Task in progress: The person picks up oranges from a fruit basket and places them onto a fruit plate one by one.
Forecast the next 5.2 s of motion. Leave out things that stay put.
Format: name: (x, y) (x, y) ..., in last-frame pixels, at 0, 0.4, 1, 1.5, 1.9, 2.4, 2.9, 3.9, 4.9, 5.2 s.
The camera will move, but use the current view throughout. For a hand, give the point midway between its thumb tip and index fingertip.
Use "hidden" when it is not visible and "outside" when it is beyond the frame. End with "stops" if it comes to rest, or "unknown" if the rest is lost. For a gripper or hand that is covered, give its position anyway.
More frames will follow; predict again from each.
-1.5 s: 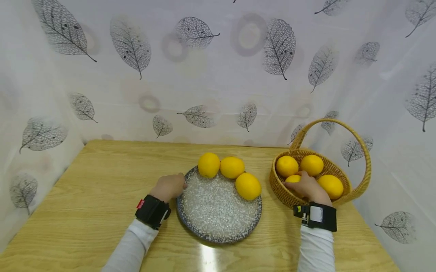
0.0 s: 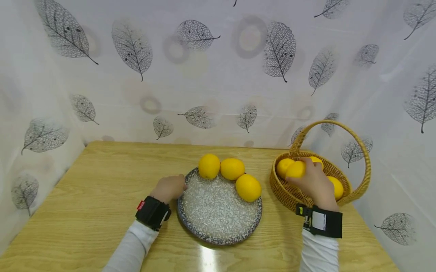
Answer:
orange: (297, 172) (287, 159) (263, 154) (232, 159) (220, 161) (200, 174) (194, 183) (193, 186) stops
right hand: (293, 169) (286, 155) (261, 150) (229, 155) (216, 159) (196, 172) (189, 181) (188, 187) (191, 184) (197, 178)

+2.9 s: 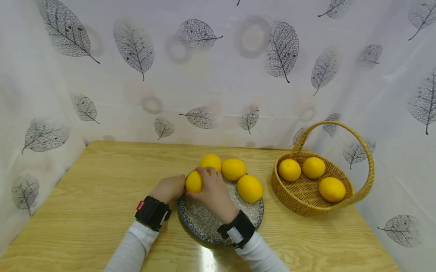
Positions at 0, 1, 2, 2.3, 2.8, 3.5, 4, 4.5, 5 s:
right hand: (191, 182) (189, 188) (192, 184) (198, 178) (225, 158) (278, 150) (291, 158) (289, 163) (287, 166)

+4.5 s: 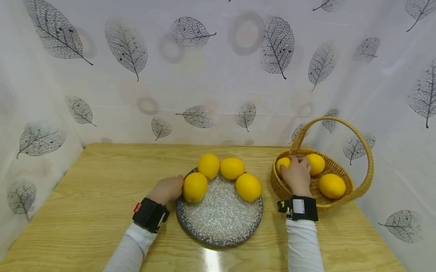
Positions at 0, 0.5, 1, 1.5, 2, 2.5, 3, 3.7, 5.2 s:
orange: (287, 167) (286, 168) (286, 169) (286, 172) (288, 164) (279, 160) (262, 160) (233, 168) (220, 187)
right hand: (287, 161) (286, 164) (286, 166) (285, 167) (287, 159) (277, 153) (259, 153) (231, 163) (213, 180)

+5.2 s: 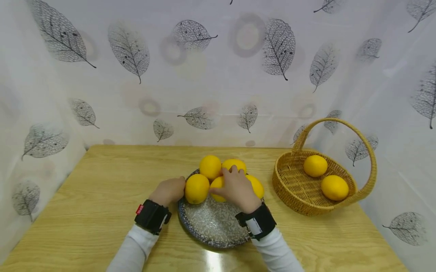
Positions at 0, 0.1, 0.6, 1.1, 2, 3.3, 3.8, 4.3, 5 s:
orange: (315, 165) (315, 165) (315, 165) (315, 165) (315, 165) (315, 165) (309, 168) (303, 171) (294, 173)
right hand: (215, 182) (216, 181) (219, 186) (219, 185) (221, 174) (305, 152) unknown

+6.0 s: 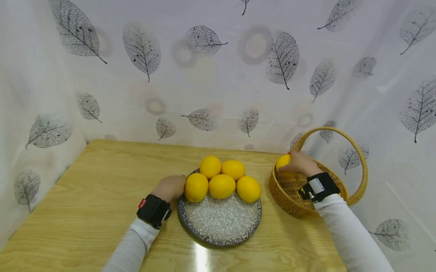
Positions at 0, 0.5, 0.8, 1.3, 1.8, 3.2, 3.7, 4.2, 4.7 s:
orange: (286, 164) (283, 163) (280, 166) (272, 177) (260, 194) (239, 210) stops
right hand: (283, 162) (280, 161) (278, 164) (270, 175) (258, 192) (235, 209) stops

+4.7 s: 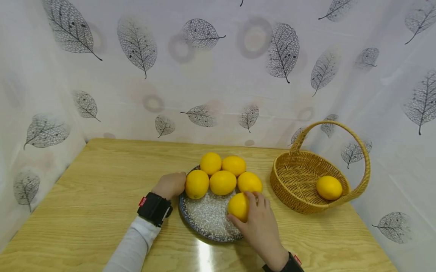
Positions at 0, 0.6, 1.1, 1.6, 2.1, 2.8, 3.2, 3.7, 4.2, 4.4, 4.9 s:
orange: (329, 187) (329, 187) (329, 187) (329, 187) (329, 187) (329, 187) (326, 188) (322, 188) (305, 187) (304, 184) (302, 185)
right hand: (237, 205) (242, 194) (251, 181) (265, 170) (278, 165) (298, 160) (310, 165) (316, 177) (301, 179) (301, 185) (297, 181)

